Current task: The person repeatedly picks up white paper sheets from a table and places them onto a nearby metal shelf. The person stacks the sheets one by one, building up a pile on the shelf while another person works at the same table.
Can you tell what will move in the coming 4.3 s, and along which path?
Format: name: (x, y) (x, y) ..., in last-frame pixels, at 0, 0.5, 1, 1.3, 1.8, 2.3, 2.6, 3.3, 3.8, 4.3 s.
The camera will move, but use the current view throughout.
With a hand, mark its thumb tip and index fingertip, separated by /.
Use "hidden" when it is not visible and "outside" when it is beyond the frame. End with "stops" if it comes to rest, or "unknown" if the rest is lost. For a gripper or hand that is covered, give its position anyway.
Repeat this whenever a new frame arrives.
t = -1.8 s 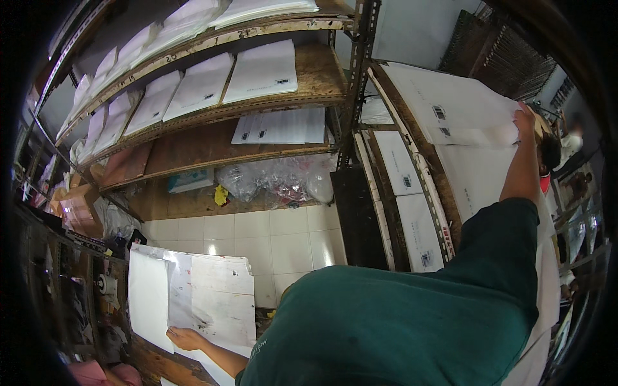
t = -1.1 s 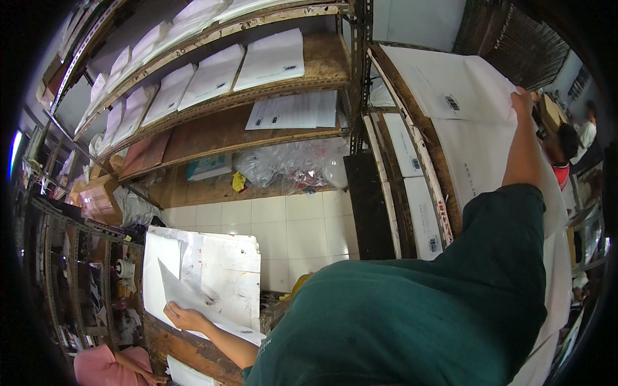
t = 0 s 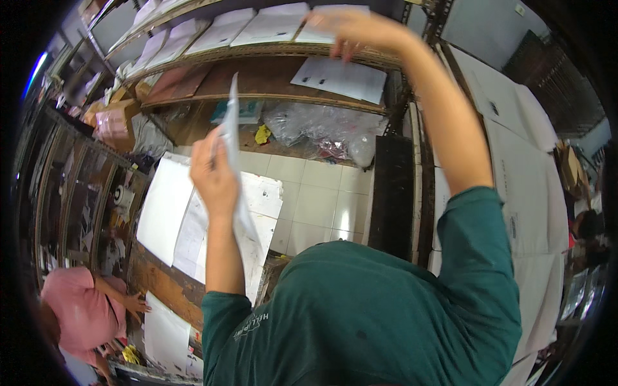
white sheet with barcode: (235, 169) (330, 174) (337, 167) (449, 170) (528, 195) stops
white sheet with barcode: (166, 333) (166, 333) (179, 304) (180, 298) (182, 300) (207, 288) (229, 283) (278, 283) (325, 270) (341, 264)
left hand: (225, 142)/(226, 128) (283, 242)/(264, 228) (218, 298)/(209, 299) (212, 300)/(210, 301) (200, 299)/(199, 299) (196, 288)/(193, 282) (207, 255)/(201, 240) (293, 292)/(279, 269) (266, 308)/(243, 293) (234, 309)/(212, 312)
right hand: (334, 29)/(325, 25) (372, 148)/(356, 129) (366, 127)/(338, 104) (555, 133)/(540, 96) (569, 216)/(568, 203) (570, 197)/(573, 183) (504, 78)/(498, 53) (357, 204)/(353, 182) (382, 216)/(372, 198) (380, 227)/(372, 209)

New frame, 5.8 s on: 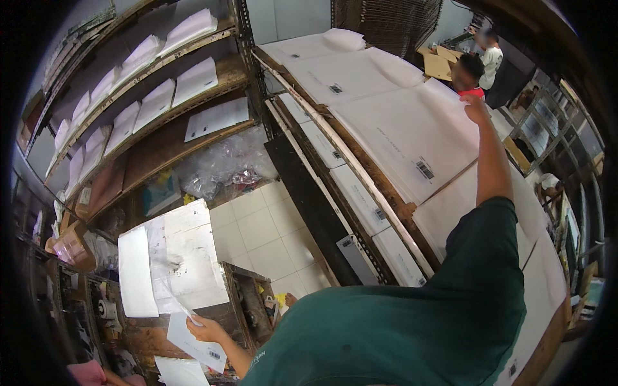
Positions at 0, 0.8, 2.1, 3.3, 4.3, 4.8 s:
white sheet with barcode: (193, 333) (208, 295) (253, 212) (324, 218) (482, 222) (478, 218)
white sheet with barcode: hidden hidden outside (169, 328) (174, 324) (194, 280)
left hand: (192, 316)/(188, 318) (195, 294)/(192, 291) (251, 249)/(250, 245) (201, 317)/(198, 318) (171, 300)/(170, 301) (173, 262)/(170, 260)
right hand: (469, 107)/(463, 98) (464, 108)/(472, 100) (237, 230)/(248, 217) (349, 221)/(327, 199) (537, 197)/(532, 187) (537, 184)/(532, 173)

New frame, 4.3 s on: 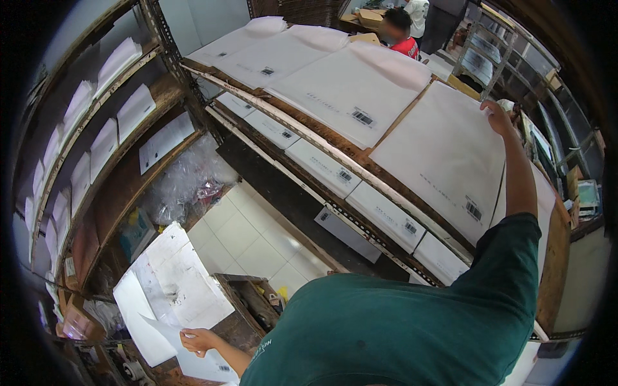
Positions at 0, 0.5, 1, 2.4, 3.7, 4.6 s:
white sheet with barcode: (193, 352) (191, 295) (225, 223) (290, 221) (524, 228) (520, 214)
white sheet with barcode: hidden hidden hidden outside (191, 277) (204, 250)
left hand: (182, 331)/(182, 333) (168, 291)/(165, 291) (216, 220)/(215, 215) (224, 375)/outside (187, 259)/(185, 258) (188, 248)/(186, 245)
right hand: (493, 118)/(484, 110) (488, 105)/(481, 96) (205, 187)/(206, 159) (295, 188)/(286, 182) (555, 182)/(555, 180) (541, 151)/(542, 139)

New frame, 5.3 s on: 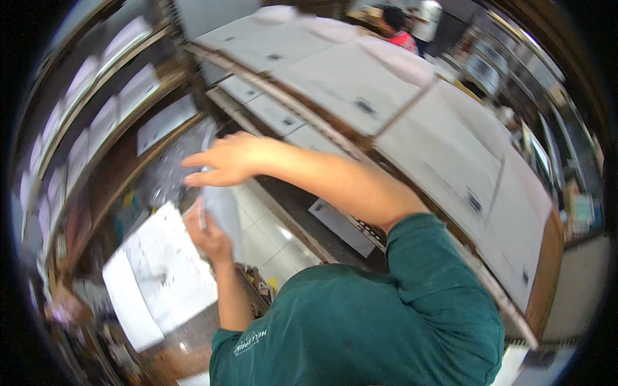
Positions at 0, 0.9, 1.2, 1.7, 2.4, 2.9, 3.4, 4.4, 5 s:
white sheet with barcode: (220, 207) (282, 209) (290, 209) (370, 241) (448, 243) stops
white sheet with barcode: hidden outside (198, 372) (195, 354) (267, 286) (289, 277) (296, 287) (344, 302) (369, 270)
left hand: (207, 212)/(202, 200) (211, 305)/(190, 318) (206, 327)/(193, 338) (200, 333)/(188, 334) (275, 293)/(259, 288) (281, 292)/(264, 286) (288, 299)/(271, 293) (361, 297)/(341, 281) (323, 326)/(305, 318)
right hand: (193, 186)/(194, 164) (289, 187)/(279, 180) (321, 190)/(309, 183) (432, 223)/(433, 221) (489, 202)/(490, 199) (480, 197)/(488, 193) (445, 217)/(455, 209) (347, 267)/(340, 266) (382, 248)/(373, 242)

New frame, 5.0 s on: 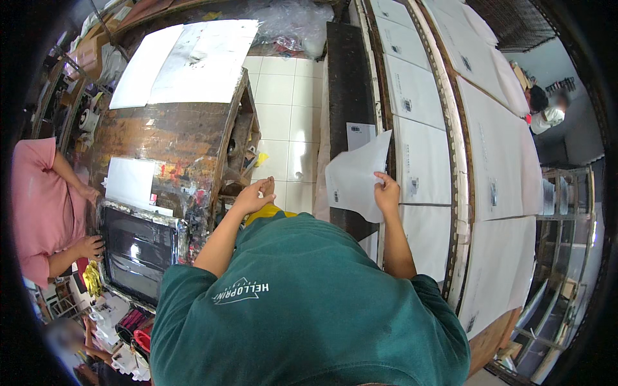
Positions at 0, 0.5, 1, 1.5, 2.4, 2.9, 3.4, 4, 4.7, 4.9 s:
white sheet with barcode: (359, 179) (356, 192) (349, 197) (352, 183) (341, 158) (369, 147) (431, 187) (426, 169) stops
white sheet with barcode: (130, 181) (130, 181) (130, 181) (130, 181) (130, 181) (154, 154) (159, 149) (181, 126) (292, 67) (321, 65)
left hand: (274, 199)/(266, 181) (274, 197)/(267, 180) (276, 189)/(268, 173) (271, 170)/(262, 159) (174, 143)/(152, 139) (200, 124)/(182, 125) (196, 135)/(190, 132) (206, 112)/(202, 110) (321, 89)/(329, 83) (317, 90)/(321, 80)
right hand: (379, 185)/(376, 174) (373, 187)/(370, 179) (371, 187)/(369, 178) (375, 180)/(373, 173) (377, 168)/(372, 159) (418, 167)/(416, 159) (478, 192)/(479, 190) (432, 166)/(445, 168) (338, 78)/(336, 81) (341, 75)/(339, 79)

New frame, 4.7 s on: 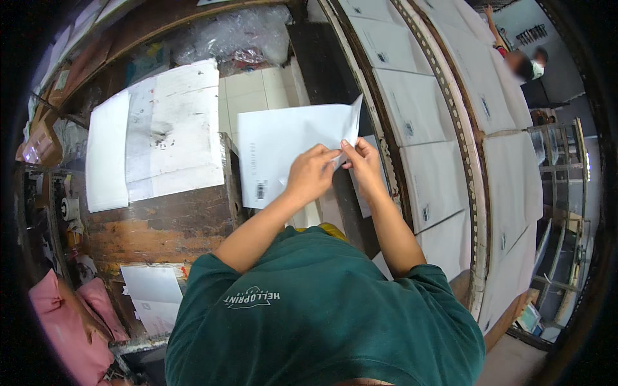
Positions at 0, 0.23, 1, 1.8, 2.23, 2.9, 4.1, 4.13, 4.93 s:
white sheet with barcode: (295, 150) (329, 139) (314, 120) (390, 112) (423, 125) (417, 116) (415, 100) stops
white sheet with barcode: (153, 288) (153, 288) (153, 288) (260, 24) (294, 46) (294, 45) (249, 32) (247, 29) (388, 63)
left hand: (333, 165)/(339, 153) (327, 164)/(326, 148) (219, 221)/(192, 234) (229, 123)/(227, 103) (248, 109)/(246, 97) (249, 102)/(241, 100) (300, 82)/(292, 61) (295, 83)/(285, 62) (217, 126)/(202, 120)
right hand: (347, 143)/(343, 143) (345, 130)/(343, 134) (308, 102)/(303, 100) (447, 110)/(445, 103) (463, 115)/(462, 112) (452, 103)/(457, 100) (296, 55)/(284, 53) (297, 53)/(285, 50) (435, 64)/(436, 62)

